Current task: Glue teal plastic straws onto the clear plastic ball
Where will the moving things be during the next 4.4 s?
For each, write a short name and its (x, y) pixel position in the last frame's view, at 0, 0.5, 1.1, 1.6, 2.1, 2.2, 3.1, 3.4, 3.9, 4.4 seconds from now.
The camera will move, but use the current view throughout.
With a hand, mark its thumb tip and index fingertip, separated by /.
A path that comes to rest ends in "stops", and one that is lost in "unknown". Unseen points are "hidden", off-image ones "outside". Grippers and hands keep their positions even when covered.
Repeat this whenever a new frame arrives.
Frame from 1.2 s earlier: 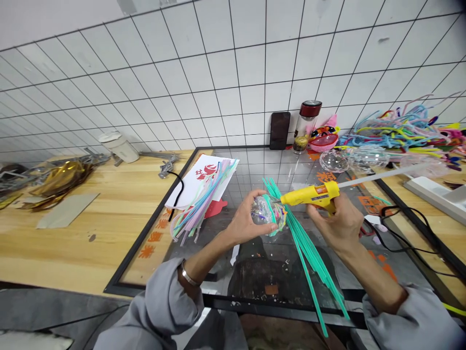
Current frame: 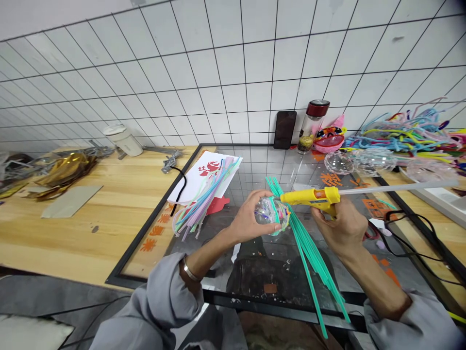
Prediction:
yellow hot glue gun: (313, 197) (313, 197) (314, 198) (314, 197) (315, 197) (316, 197) (315, 197) (319, 196) (314, 196) (327, 191)
right hand: (317, 203)/(321, 202) (317, 204)/(321, 203) (318, 203)/(321, 201) (319, 204)/(321, 202) (320, 204)/(323, 202) (321, 203)/(322, 202) (320, 204)/(323, 205) (323, 204)/(331, 213) (320, 205)/(328, 215) (323, 199)/(334, 203)

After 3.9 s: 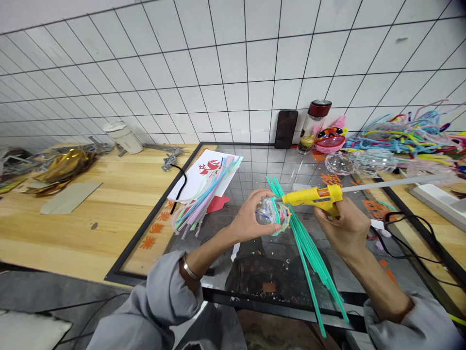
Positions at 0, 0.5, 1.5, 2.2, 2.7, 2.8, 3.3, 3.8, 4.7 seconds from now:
yellow hot glue gun: (315, 196) (327, 191) (332, 200) stops
teal plastic straw: (304, 264) (304, 264) (309, 268) (387, 197) (339, 264) (336, 266) (329, 272) (327, 276) (327, 276)
right hand: (320, 205)/(328, 215) (323, 200)/(334, 204) (295, 206)/(288, 210) (313, 194)/(309, 193) (299, 220)/(290, 217) (300, 222)/(289, 218) (296, 227)/(283, 220) (292, 229)/(280, 222) (292, 230)/(280, 225)

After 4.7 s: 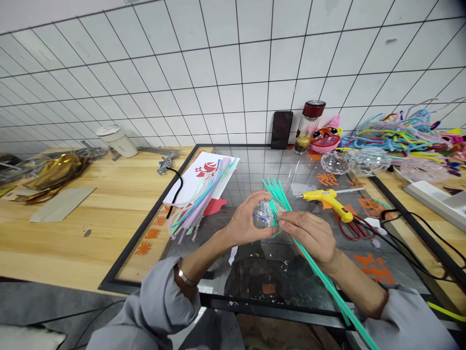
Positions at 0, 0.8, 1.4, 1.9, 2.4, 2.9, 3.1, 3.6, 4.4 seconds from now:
yellow hot glue gun: (328, 199) (328, 199) (320, 196) (327, 183) (308, 189) (304, 190) stops
teal plastic straw: (325, 277) (314, 275) (303, 275) stops
left hand: (275, 229)/(273, 201) (271, 225)/(267, 195) (268, 223)/(262, 193) (270, 225)/(266, 194) stops
right hand: (290, 232)/(277, 227) (295, 224)/(283, 216) (315, 201)/(336, 200) (321, 193)/(332, 190) (308, 198)/(317, 198) (303, 197)/(312, 199) (303, 198)/(312, 202) (303, 198)/(315, 206) (303, 200)/(318, 209)

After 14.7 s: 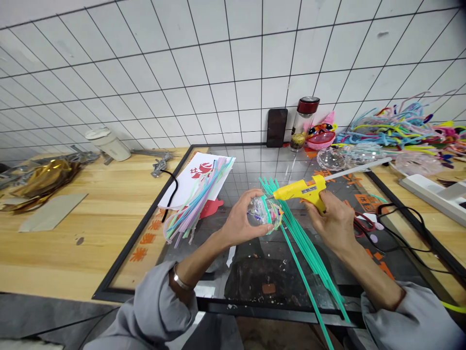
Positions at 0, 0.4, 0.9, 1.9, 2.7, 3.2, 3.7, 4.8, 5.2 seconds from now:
yellow hot glue gun: (302, 191) (304, 190) (303, 191) (304, 190) (303, 191) (304, 190) (303, 190) (304, 191) (313, 182)
right hand: (306, 201)/(317, 211) (306, 200)/(320, 210) (304, 200)/(316, 209) (307, 199)/(316, 208) (305, 200)/(314, 207) (306, 199)/(314, 206) (307, 199)/(314, 206) (307, 201)/(315, 207) (309, 192)/(321, 200)

